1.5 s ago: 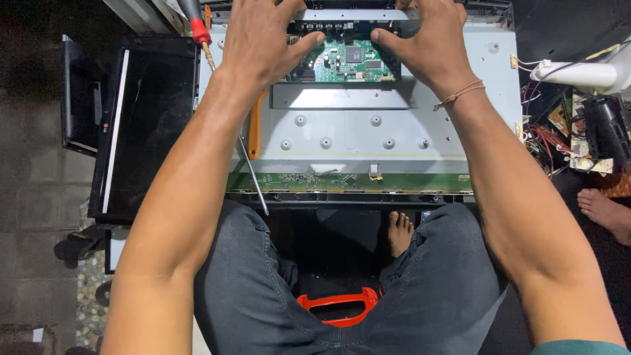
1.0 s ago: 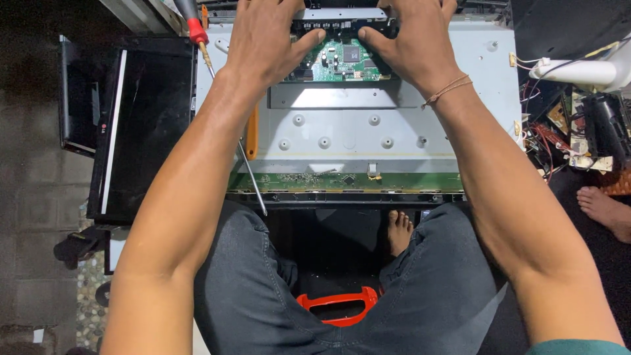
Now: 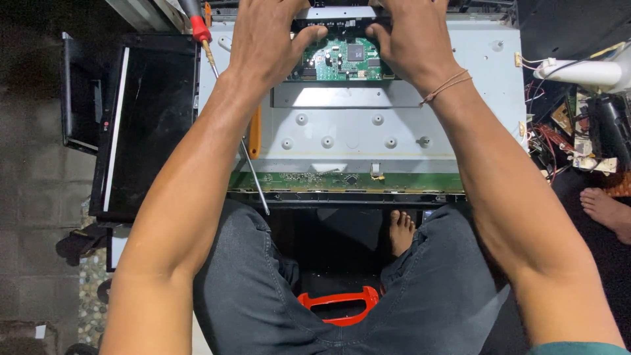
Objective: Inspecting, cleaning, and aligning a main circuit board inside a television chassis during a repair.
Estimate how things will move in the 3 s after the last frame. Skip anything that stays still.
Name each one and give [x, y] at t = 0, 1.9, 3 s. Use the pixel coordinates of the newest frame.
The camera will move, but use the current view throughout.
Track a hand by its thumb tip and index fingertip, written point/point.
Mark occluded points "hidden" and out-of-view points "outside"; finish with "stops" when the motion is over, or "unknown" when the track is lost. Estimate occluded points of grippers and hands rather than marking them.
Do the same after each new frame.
left hand: [325, 27]/[302, 14] [282, 4]/[289, 10] [281, 8]/[282, 6]
right hand: [369, 27]/[376, 9] [354, 33]/[363, 1] [356, 32]/[369, 15]

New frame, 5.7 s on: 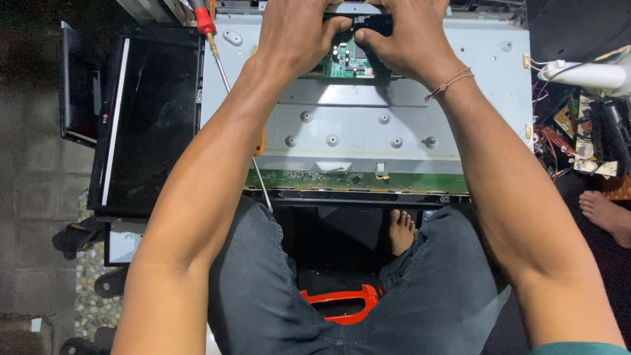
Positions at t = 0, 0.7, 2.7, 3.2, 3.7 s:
left hand: [347, 18]/[339, 6] [349, 24]/[317, 26] [336, 24]/outside [329, 22]/outside [319, 20]/outside
right hand: [358, 35]/[367, 11] [379, 24]/[403, 4] [412, 10]/outside [414, 7]/outside [407, 10]/[423, 7]

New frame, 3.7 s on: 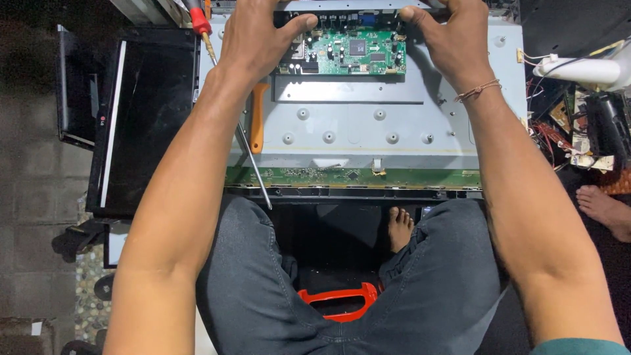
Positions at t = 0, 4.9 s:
left hand: [313, 18]/outside outside
right hand: [400, 7]/[416, 4] [439, 11]/outside

